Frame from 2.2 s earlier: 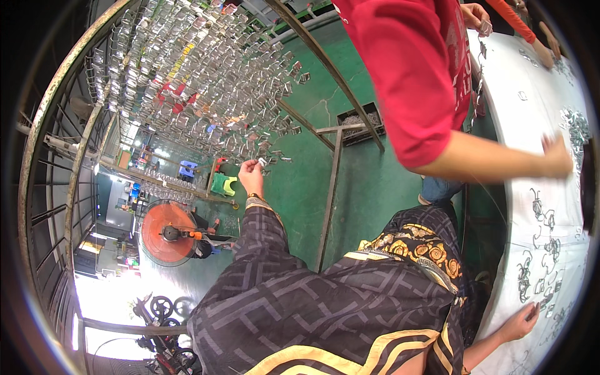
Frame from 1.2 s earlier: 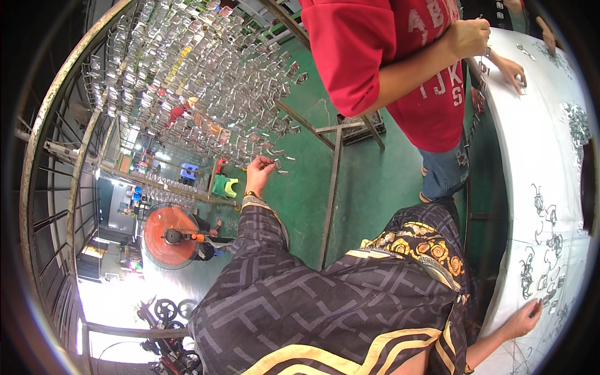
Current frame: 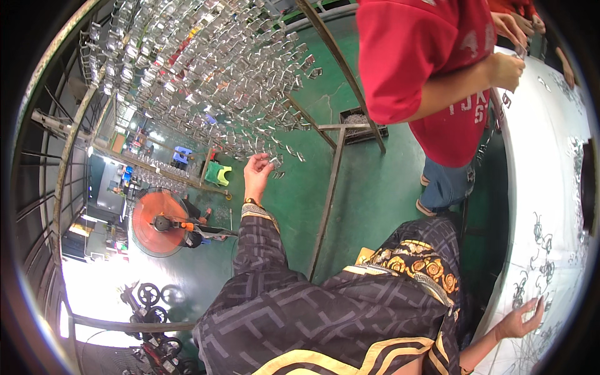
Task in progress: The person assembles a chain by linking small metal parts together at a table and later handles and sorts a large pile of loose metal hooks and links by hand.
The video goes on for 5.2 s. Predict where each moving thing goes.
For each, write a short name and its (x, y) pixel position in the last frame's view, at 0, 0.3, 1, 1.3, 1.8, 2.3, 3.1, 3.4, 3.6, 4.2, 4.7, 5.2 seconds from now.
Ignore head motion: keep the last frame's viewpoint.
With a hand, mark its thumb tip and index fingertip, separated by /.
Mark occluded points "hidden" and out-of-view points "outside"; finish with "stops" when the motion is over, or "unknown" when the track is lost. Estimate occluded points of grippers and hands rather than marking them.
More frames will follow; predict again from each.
left hand: (273, 164)/(267, 154) (283, 164)/(275, 145) (292, 168)/(285, 150) (295, 169)/(290, 149) (290, 170)/(287, 154) (300, 169)/(294, 157) (305, 161)/(301, 157) (308, 159)/(304, 156) (307, 159)/(303, 156) (296, 157)/(295, 156) (291, 159)/(289, 157) (306, 166)/(304, 164)
right hand: (537, 301)/(543, 299) (434, 211)/(435, 195) (311, 198)/(295, 165) (299, 191)/(292, 158) (302, 186)/(298, 155) (303, 187)/(297, 162) (393, 201)/(390, 177) (437, 220)/(437, 197) (453, 231)/(456, 208) (487, 249)/(496, 232) (510, 263)/(518, 251) (527, 292)/(532, 285)

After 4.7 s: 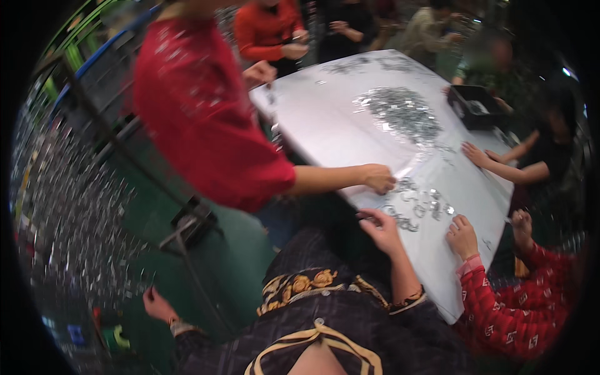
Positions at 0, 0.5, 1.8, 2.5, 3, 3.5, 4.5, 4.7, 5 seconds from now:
silver metal buckle: hidden hidden (433, 221) (450, 226) (436, 213) (435, 204) (448, 212) (460, 210) (458, 217)
silver metal buckle: hidden hidden (434, 212) (434, 212) (434, 212) (434, 212) (456, 208) (464, 209) (469, 213)
left hand: (152, 288)/(150, 287) (165, 286)/(164, 286) (414, 225)/(418, 222) (423, 210)/(425, 211) (438, 204)/(435, 202) (441, 195)/(437, 199) (450, 208)/(450, 206) (448, 208)/(449, 204) (433, 235)/(435, 233)
right hand: (363, 224)/(361, 211) (400, 220)/(399, 213) (439, 218)/(436, 218) (451, 224)/(452, 225) (436, 218)/(438, 218) (442, 219)/(444, 218) (461, 209)/(467, 196) (468, 210)/(477, 198) (472, 214)/(481, 203)

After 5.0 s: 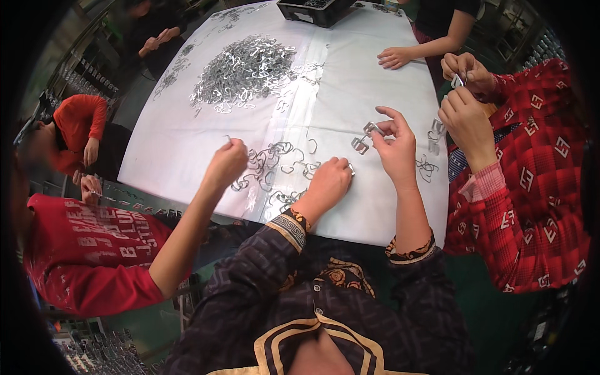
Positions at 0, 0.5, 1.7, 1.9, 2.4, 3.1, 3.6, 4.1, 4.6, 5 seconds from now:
small bunch of wire hooks: (278, 173) (278, 173) (278, 173) (278, 173) (278, 173) (278, 173) (277, 175) (310, 166) (343, 161) (329, 160)
silver metal buckle: (360, 145) (355, 141) (318, 122) (323, 120) (332, 116) (345, 87) (345, 87) hidden hidden hidden
silver metal buckle: (372, 129) (364, 129) (319, 105) (321, 96) (339, 98) (354, 68) (354, 68) hidden hidden hidden
left hand: (348, 180)/(348, 176) (314, 147)/(314, 148) (312, 99)/(308, 97) (314, 91)/(310, 87) (333, 95)/(330, 88) (316, 163)/(315, 159) (273, 153)/(260, 139) (311, 197)/(293, 145) (348, 186)/(344, 143) (299, 157)/(292, 143)
right hand: (373, 134)/(377, 111) (366, 133)/(369, 112) (326, 76)/(332, 52) (322, 74)/(322, 60) (345, 80)/(345, 81) (348, 126)/(352, 114) (285, 219)/(299, 169) (393, 165)/(426, 150) (385, 149)/(396, 133) (402, 161)/(413, 145)

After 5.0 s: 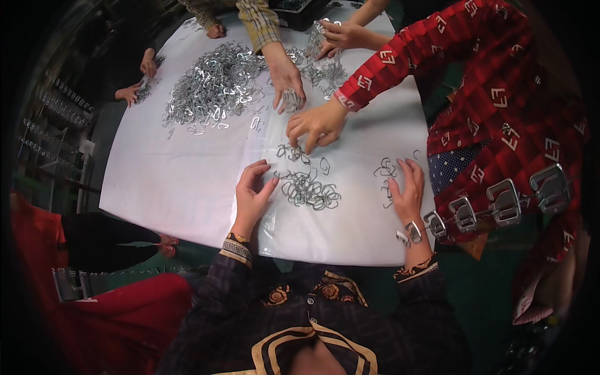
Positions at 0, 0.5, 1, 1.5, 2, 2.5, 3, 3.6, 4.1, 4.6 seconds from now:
silver metal buckle: hidden hidden hidden hidden (343, 196) (337, 203) (343, 213) stops
left hand: (279, 182)/(270, 167) (272, 163)/(266, 150) (294, 140)/(286, 136) (293, 156)/(282, 152) (276, 171)/(268, 165) (336, 206)/(331, 200) (291, 188)/(290, 185) (229, 206)/(227, 207) stops
right hand: (390, 178)/(402, 161) (381, 172)/(396, 146) (379, 176)/(392, 148) (376, 178)/(386, 149) (379, 172)/(390, 150) (363, 163)/(380, 141) (373, 157)/(383, 142) (390, 155)/(395, 142) (404, 177)/(415, 163) (399, 175)/(411, 161)

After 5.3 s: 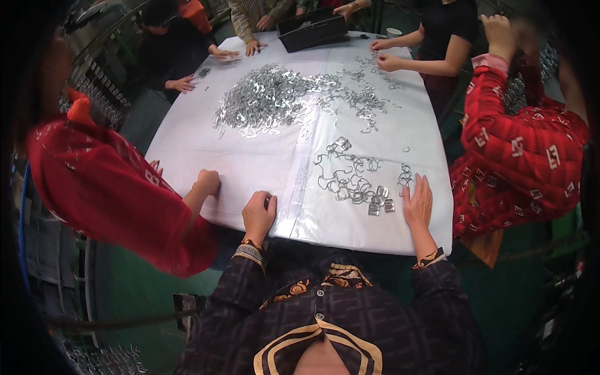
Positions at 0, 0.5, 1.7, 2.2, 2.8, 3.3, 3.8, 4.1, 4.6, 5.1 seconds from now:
silver metal buckle: (382, 191) (382, 191) (382, 191) (382, 191) (382, 191) (382, 196) (386, 198) (388, 200) (391, 200) (394, 200)
pair of silver metal buckles: (340, 145) (340, 145) (340, 145) (340, 145) (340, 145) (340, 145) (342, 143) (329, 153) (307, 172) (330, 200)
right hand: (406, 188)/(419, 175) (403, 189)/(418, 176) (341, 178)/(350, 152) (304, 179)/(316, 159) (311, 200)/(326, 172) (378, 201)/(385, 189) (381, 203)/(382, 197) (382, 204)/(387, 196) (383, 203)/(386, 195) (386, 202)/(390, 195)

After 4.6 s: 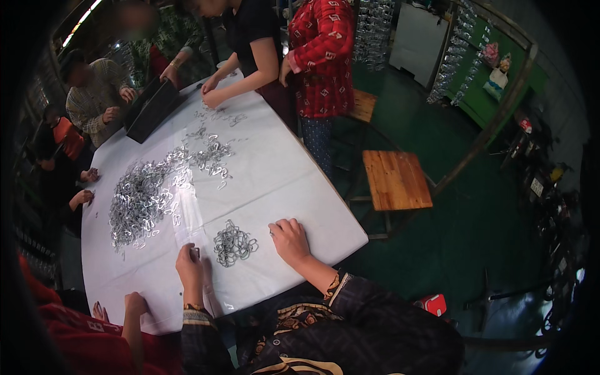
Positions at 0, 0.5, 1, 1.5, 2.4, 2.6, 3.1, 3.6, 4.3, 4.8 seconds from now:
silver metal buckle: (276, 230) (278, 229) (281, 227) (281, 222) (417, 91) (427, 89) (416, 89) (278, 215) (395, 123) (401, 96)
pair of silver metal buckles: (195, 253) (223, 267) (224, 274) stops
left hand: (192, 252)/(193, 246) (221, 272)/(218, 262) (175, 287)/(173, 284) (225, 233)/(225, 232) (220, 246)/(221, 241) (223, 243)/(221, 240) (228, 246)/(227, 248) (223, 257)/(222, 255) (231, 229)/(231, 229) (229, 230)/(225, 230)
right hand: (274, 236)/(272, 228) (278, 231)/(277, 224) (275, 226)/(278, 222) (281, 222)/(286, 220) (416, 91)/(415, 92) (427, 90)/(427, 92) (415, 93)/(416, 94) (282, 217)/(283, 215) (392, 126)/(397, 126) (402, 102)/(404, 104)

